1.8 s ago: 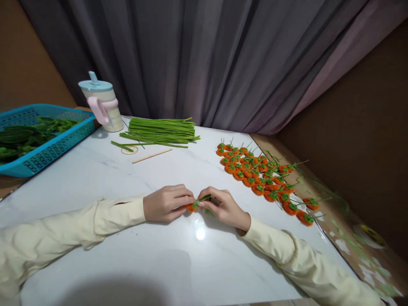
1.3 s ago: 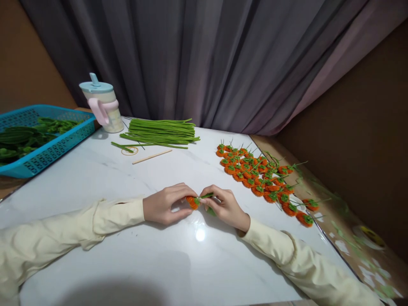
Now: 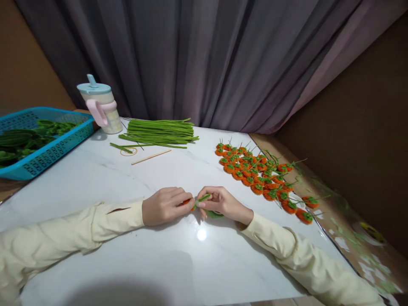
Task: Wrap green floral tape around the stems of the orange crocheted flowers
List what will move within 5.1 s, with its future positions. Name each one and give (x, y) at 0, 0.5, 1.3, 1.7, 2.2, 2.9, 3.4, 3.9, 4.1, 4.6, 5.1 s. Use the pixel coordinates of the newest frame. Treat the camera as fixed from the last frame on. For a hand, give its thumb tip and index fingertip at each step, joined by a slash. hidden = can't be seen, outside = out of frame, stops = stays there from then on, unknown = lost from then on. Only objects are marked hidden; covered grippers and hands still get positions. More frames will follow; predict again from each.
orange crocheted flower with green stem: (193, 202) (193, 203) (189, 207) (190, 206) (190, 200) (188, 209) (188, 204) (191, 203) (191, 203) (192, 210) (192, 206)
green floral tape roll: (215, 213) (212, 213) (216, 202) (217, 197) (208, 212) (208, 217) (211, 215) (215, 214) (214, 214) (217, 197) (217, 196)
left hand: (187, 203)/(194, 205) (189, 201)/(196, 204) (195, 213)/(192, 210) (197, 206)/(191, 209) (195, 192)/(196, 189) (196, 204)/(192, 209) (194, 196)/(190, 205) (194, 210)/(193, 204) (193, 208)/(195, 205) (190, 208)/(190, 211) (194, 216)/(198, 204)
right hand: (197, 204)/(199, 205) (196, 203)/(199, 205) (203, 212)/(196, 215) (202, 211)/(196, 210) (198, 202)/(197, 209) (196, 210)/(194, 214) (203, 211)/(194, 212) (199, 202)/(197, 208) (199, 201)/(199, 199) (202, 207)/(195, 207) (202, 204)/(197, 205)

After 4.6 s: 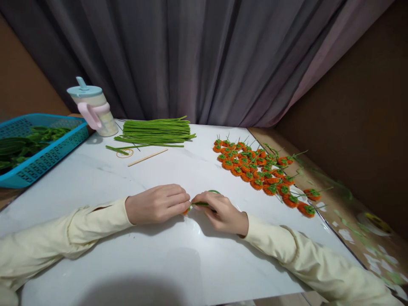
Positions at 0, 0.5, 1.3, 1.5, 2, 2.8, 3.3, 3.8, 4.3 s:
orange crocheted flower with green stem: (188, 210) (188, 206) (191, 206) (190, 205) (190, 207) (187, 206) (184, 212) (184, 216) (186, 201)
green floral tape roll: (214, 196) (213, 194) (208, 213) (208, 213) (207, 214) (211, 202) (214, 196) (214, 200) (204, 213)
left hand: (186, 208)/(187, 210) (190, 216)/(194, 203) (180, 204)/(191, 205) (182, 204)/(193, 201) (178, 203)/(194, 205) (185, 202)/(189, 207) (186, 212)/(187, 215) (186, 221)/(186, 218) (189, 188)/(192, 193)
right hand: (199, 207)/(192, 207) (198, 203)/(194, 204) (193, 203)/(194, 204) (193, 202)/(195, 203) (193, 204)/(195, 205) (191, 207)/(193, 209) (198, 212)/(193, 216) (195, 223)/(193, 225) (192, 205)/(195, 212)

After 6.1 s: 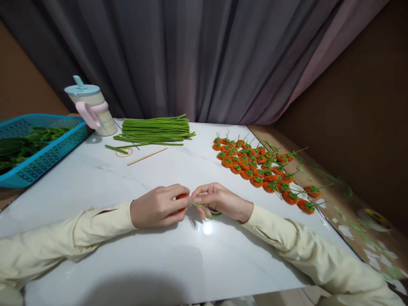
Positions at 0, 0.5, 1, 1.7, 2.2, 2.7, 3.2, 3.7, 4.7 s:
left hand: (183, 205)/(189, 207) (185, 205)/(186, 210) (184, 211)/(185, 216) (184, 198)/(189, 200) (182, 201)/(187, 204) (181, 201)/(186, 205) (186, 201)/(188, 206) (184, 201)/(190, 196) (187, 185)/(188, 205)
right hand: (194, 200)/(192, 204) (192, 214)/(192, 202) (191, 215)/(190, 211) (190, 204)/(189, 187) (188, 202)/(189, 199) (188, 201)/(189, 203) (188, 200)/(191, 205) (191, 196)/(191, 202) (193, 198)/(192, 200)

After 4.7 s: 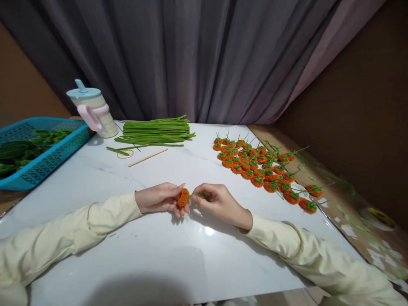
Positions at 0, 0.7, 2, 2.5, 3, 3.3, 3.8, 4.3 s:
orange crocheted flower with green stem: (184, 198) (188, 197) (187, 196) (187, 202) (184, 211) (184, 213) (184, 206) (187, 202)
green floral tape roll: hidden (206, 207) hidden hidden (216, 195) (216, 195) (214, 194) hidden
left hand: (187, 186)/(188, 205) (185, 201)/(192, 200) (188, 199)/(189, 199) (192, 204)/(189, 205) (191, 210)/(187, 215) (191, 207)/(186, 215) (193, 200)/(187, 214) (190, 212)/(192, 206)
right hand: (193, 198)/(192, 200) (189, 196)/(195, 195) (194, 196)/(194, 197) (198, 203)/(199, 205) (198, 215)/(196, 214) (198, 217)/(195, 212) (203, 211)/(194, 212) (193, 204)/(199, 208)

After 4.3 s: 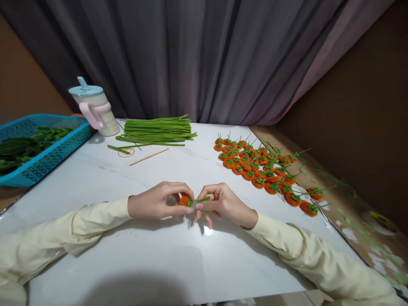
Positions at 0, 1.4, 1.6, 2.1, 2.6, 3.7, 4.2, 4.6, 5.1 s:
orange crocheted flower with green stem: (188, 201) (190, 199) (188, 196) (188, 191) (187, 188) (191, 191) stops
green floral tape roll: hidden hidden (212, 209) (225, 212) (226, 206) stops
left hand: (191, 212)/(193, 206) (190, 201)/(190, 197) (186, 202)/(190, 198) (184, 197)/(189, 193) (184, 192)/(189, 189) (183, 195)/(193, 192) (182, 195)/(193, 189) (182, 196)/(194, 193) (182, 196)/(193, 193)
right hand: (194, 204)/(200, 208) (195, 199)/(197, 195) (196, 198)/(202, 199) (212, 200)/(208, 200) (196, 192)/(192, 192) (192, 189)/(195, 187) (193, 188)/(194, 190) stops

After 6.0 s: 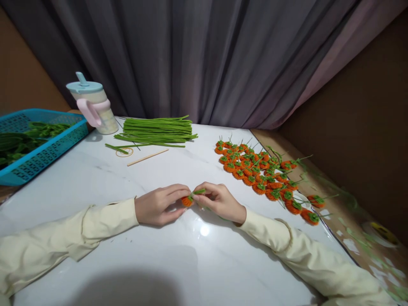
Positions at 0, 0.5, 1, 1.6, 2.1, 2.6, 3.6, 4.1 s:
orange crocheted flower with green stem: (189, 200) (189, 200) (189, 202) (189, 203) (189, 202) (189, 203) (187, 209) (187, 208)
green floral tape roll: (224, 217) (223, 217) hidden hidden hidden hidden hidden (230, 203)
left hand: (183, 208)/(194, 196) (181, 199)/(192, 200) (180, 199)/(192, 203) (183, 200)/(192, 203) (181, 200)/(193, 202) (182, 200)/(193, 204) (185, 205)/(188, 211) (187, 209)/(188, 207)
right hand: (193, 196)/(194, 199) (195, 198)/(192, 193) (193, 202)/(193, 201) (196, 203)/(195, 199) (196, 202)/(195, 198) (193, 201)/(194, 202) (199, 209)/(193, 211) (199, 211)/(194, 214)

